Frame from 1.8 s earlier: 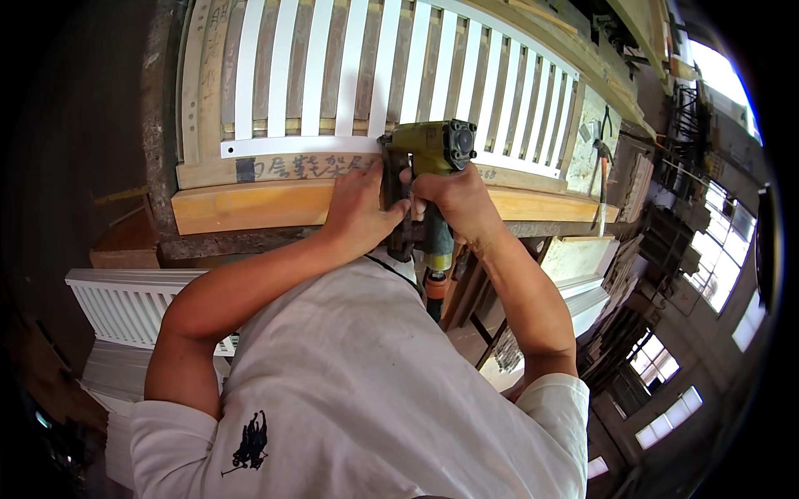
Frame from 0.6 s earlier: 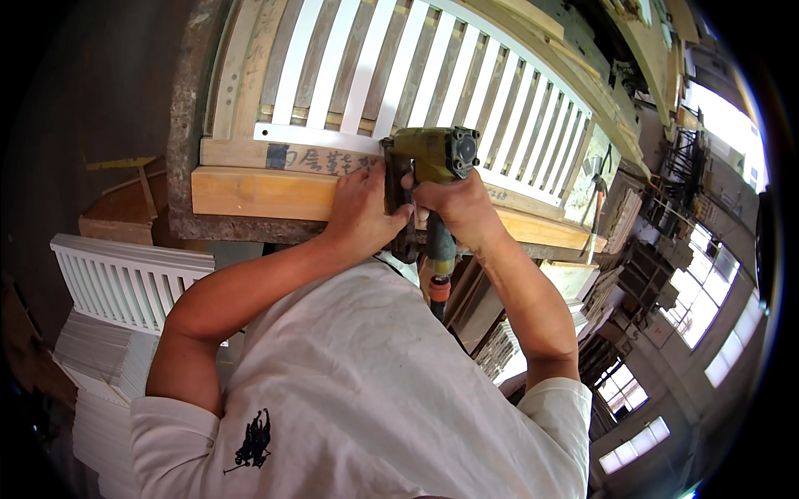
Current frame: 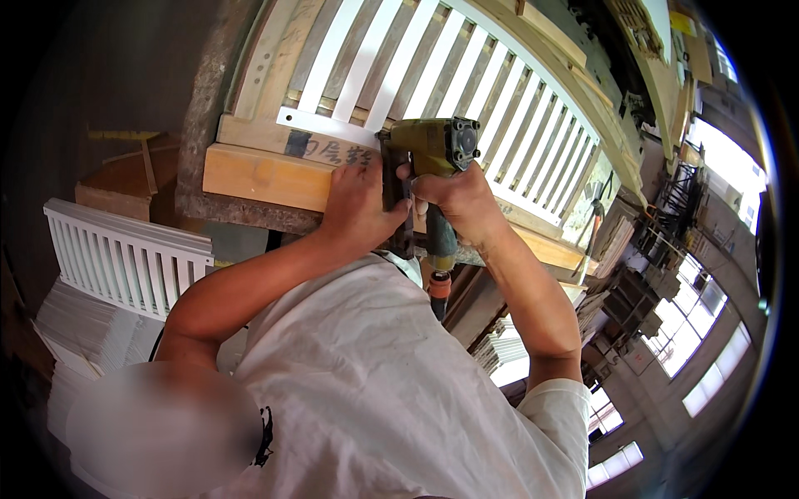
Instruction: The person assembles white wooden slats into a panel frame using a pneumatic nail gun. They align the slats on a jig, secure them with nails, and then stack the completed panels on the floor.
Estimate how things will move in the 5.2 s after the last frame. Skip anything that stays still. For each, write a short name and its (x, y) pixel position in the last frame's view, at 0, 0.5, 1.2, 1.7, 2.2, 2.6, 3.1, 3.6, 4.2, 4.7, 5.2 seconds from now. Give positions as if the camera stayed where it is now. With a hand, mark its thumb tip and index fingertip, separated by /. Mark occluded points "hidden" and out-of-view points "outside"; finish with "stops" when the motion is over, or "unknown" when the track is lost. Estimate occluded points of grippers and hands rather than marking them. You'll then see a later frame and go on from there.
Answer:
pneumatic nail gun: (431, 166) (426, 164) (402, 147) (398, 146) (368, 129) (365, 128) (363, 124) (555, 197) (570, 208) (574, 201) (577, 211)
assembled white slatted panel: (459, 85) (459, 85) (459, 85) (459, 85) (459, 85) (459, 85) (459, 85) (459, 85) (459, 85) (486, 113) (579, 180)
left hand: (405, 204)/(388, 166) (401, 202)/(383, 166) (384, 192)/(361, 148) (385, 192)/(359, 147) (367, 177)/(329, 133) (368, 177)/(328, 132) (361, 174)/(327, 133) (332, 163)/(317, 123) (422, 171)/(428, 144) (482, 54)/(485, 25) (556, 111)/(575, 83)
right hand: (418, 186)/(409, 177) (412, 184)/(406, 177) (388, 172)/(381, 161) (385, 170)/(379, 162) (353, 155)/(347, 148) (349, 153)/(343, 148) (349, 151)/(345, 144) (554, 189)/(553, 179) (569, 216)/(577, 213) (565, 206)/(583, 203) (628, 189)/(648, 184)

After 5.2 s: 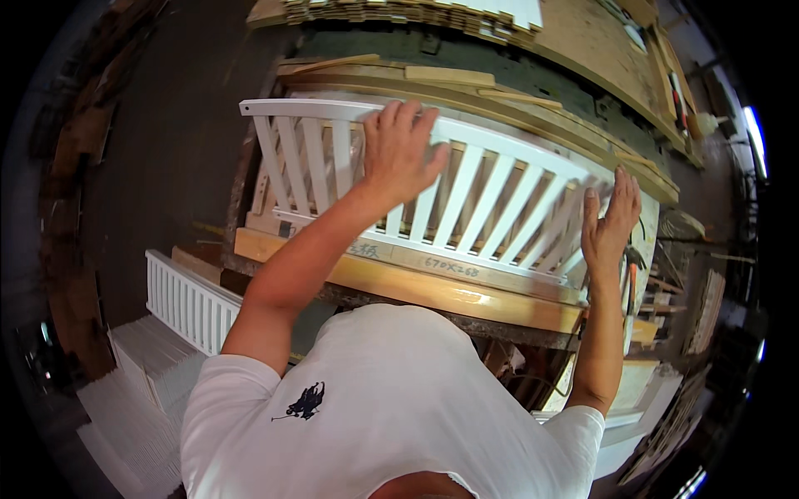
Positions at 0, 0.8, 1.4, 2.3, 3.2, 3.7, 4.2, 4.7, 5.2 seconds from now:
assembled white slatted panel: (431, 193) (378, 222) (164, 237) (180, 333) (193, 300) stops
long white rail: hidden hidden hidden hidden hidden (591, 426) (591, 420) (605, 375) (472, 154)
long white rail: hidden hidden hidden hidden hidden hidden (587, 422) (602, 376) (613, 338)
left hand: (439, 152)/(432, 118) (329, 188)/(277, 175) (142, 234)/(97, 255) (227, 359)/(235, 359) (277, 295)/(278, 284) (407, 268)/(417, 255) (466, 294)/(475, 286) (577, 353)/(589, 332) (455, 165)/(461, 142)
right hand: (591, 192)/(614, 170) (568, 217)/(587, 211) (458, 143)/(473, 151) (250, 293)/(259, 290) (272, 333)/(286, 282) (590, 391)/(592, 393) (580, 413)/(577, 425) (565, 354)/(571, 358) (557, 351)/(553, 351)

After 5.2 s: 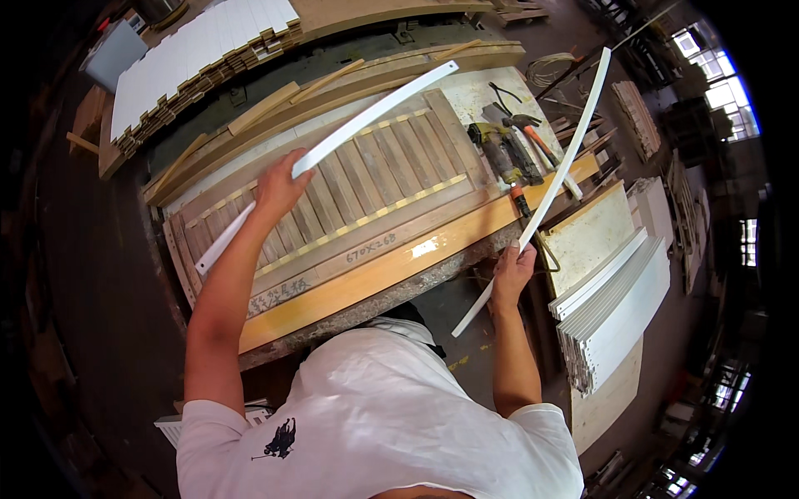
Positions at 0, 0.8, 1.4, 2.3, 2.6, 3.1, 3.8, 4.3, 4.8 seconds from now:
long white rail: (318, 152) (271, 105) stops
long white rail: (552, 193) (437, 150) (371, 237) (348, 256) (363, 249) stops
bundle of white slats: hidden hidden hidden (295, 16) (329, 41) (366, 183) (406, 154) (393, 158) (377, 165)
left hand: (313, 171)/(306, 150) (259, 121)/(256, 104) (338, 244)/(326, 224) (317, 265)/(314, 258) (305, 265)/(300, 253) (385, 189)/(383, 191) (419, 163)/(399, 159) (404, 164)/(383, 162) (386, 168)/(366, 166)
right hand: (514, 242)/(512, 246) (480, 266)/(488, 256) (425, 223)/(414, 208) (296, 13)/(306, 32) (341, 37)/(339, 50) (391, 221)/(396, 220) (445, 163)/(443, 150) (425, 176)/(421, 159) (407, 182)/(406, 164)

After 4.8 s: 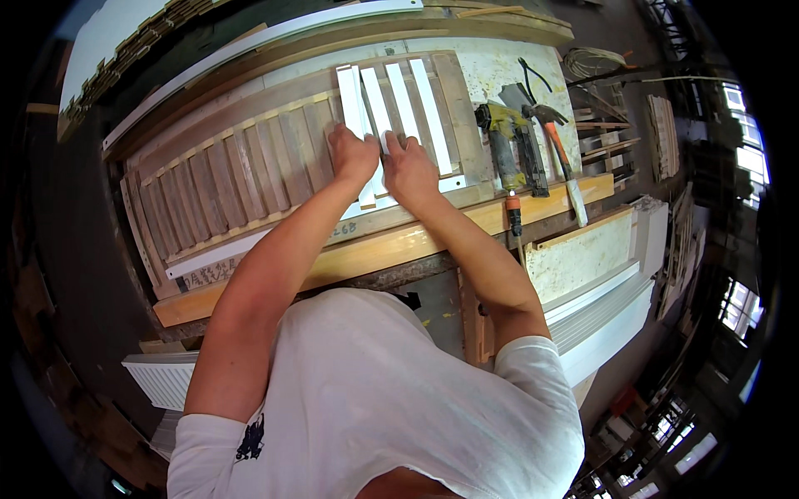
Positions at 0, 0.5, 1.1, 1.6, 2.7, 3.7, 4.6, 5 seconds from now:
bundle of white slats: (357, 131) (332, 141) (303, 157) (285, 164) (280, 155) stops
bundle of white slats: hidden hidden hidden hidden outside (253, 182) (216, 174) (197, 182)
left hand: (367, 137)/(345, 128) (341, 145)/(321, 138) (318, 156)/(306, 144) (302, 165)/(270, 141) (321, 175)/(300, 144) (288, 183)/(289, 180) (244, 182)/(220, 174) (224, 191)/(205, 187)
right hand: (387, 158)/(391, 136) (366, 173)/(363, 143) (367, 177)/(361, 150) (333, 198)/(333, 176) (288, 11)/(296, 15) (294, 210)/(306, 210) (276, 192)/(278, 161) (251, 202)/(247, 178)

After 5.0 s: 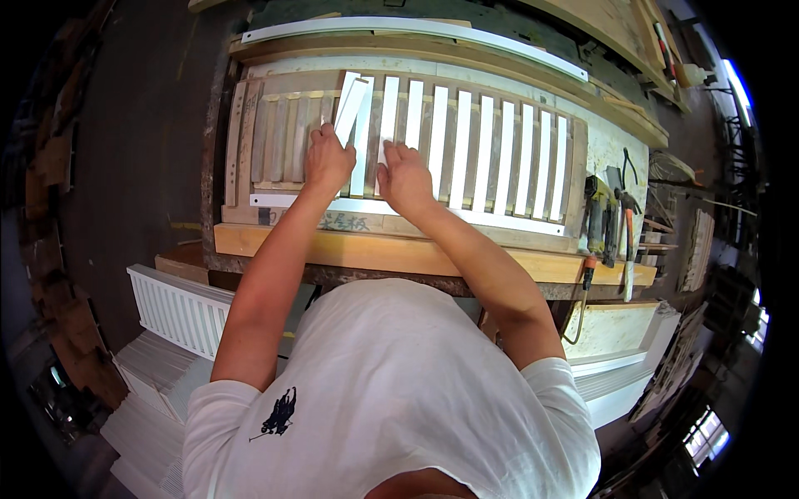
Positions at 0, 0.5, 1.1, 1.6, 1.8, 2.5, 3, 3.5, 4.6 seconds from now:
long white rail: (427, 26) (427, 26) (427, 26) (427, 26) (427, 26) (427, 26) (421, 39) (426, 75) (421, 84)
bundle of white slats: (345, 125) (325, 127) (287, 134) (270, 132) stops
left hand: (350, 147)/(328, 133) (332, 141)/(314, 130) (297, 144)/(281, 134) (279, 138)/(270, 126) (276, 137)/(273, 123) (312, 139)/(289, 112) (263, 84)/(236, 75) (255, 72)/(248, 64) (257, 86)/(268, 73)
right hand: (381, 169)/(386, 146) (343, 199)/(348, 165) (311, 195)/(313, 161) (309, 197)/(309, 169) (309, 198)/(308, 168) (319, 217)/(315, 181) (567, 78)/(585, 80) (579, 115)/(580, 109) (567, 116)/(565, 115)

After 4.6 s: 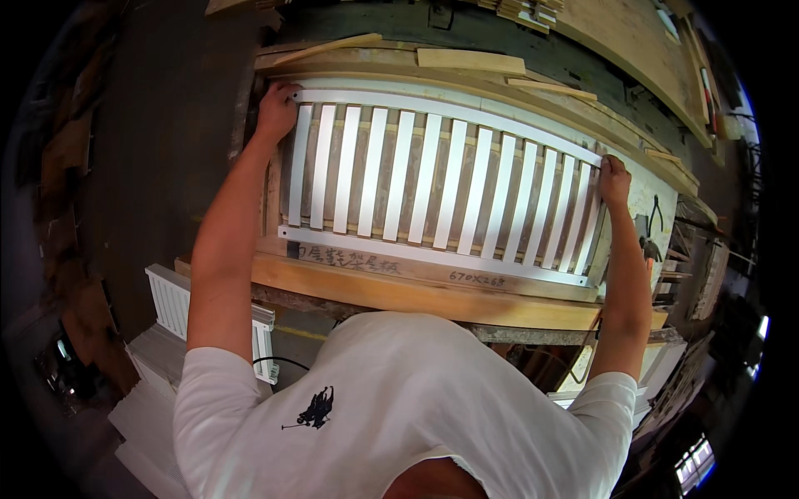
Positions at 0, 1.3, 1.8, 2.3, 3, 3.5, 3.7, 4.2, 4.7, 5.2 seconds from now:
pneumatic nail gun: (623, 260) (623, 260) (623, 260) (616, 248) (632, 271) (621, 206) (620, 204) (618, 202) (609, 197) (607, 196)
left hand: (286, 102)/(298, 87) (425, 177)/(424, 136) (468, 195)/(459, 151) (456, 192)/(455, 151) (492, 203)/(494, 163) (607, 224)/(604, 206) (609, 223)/(602, 203) (603, 221)/(597, 199) (595, 216)/(590, 196) (588, 214)/(588, 200)
right hand: (605, 159)/(603, 156) (568, 197)/(594, 189) (556, 195)/(583, 187) (609, 256)/(631, 247) (632, 266)/(631, 253) (621, 205)/(615, 200) (620, 204)/(613, 199) (616, 204)/(611, 200) (606, 194)/(606, 202) (603, 197)/(598, 195)

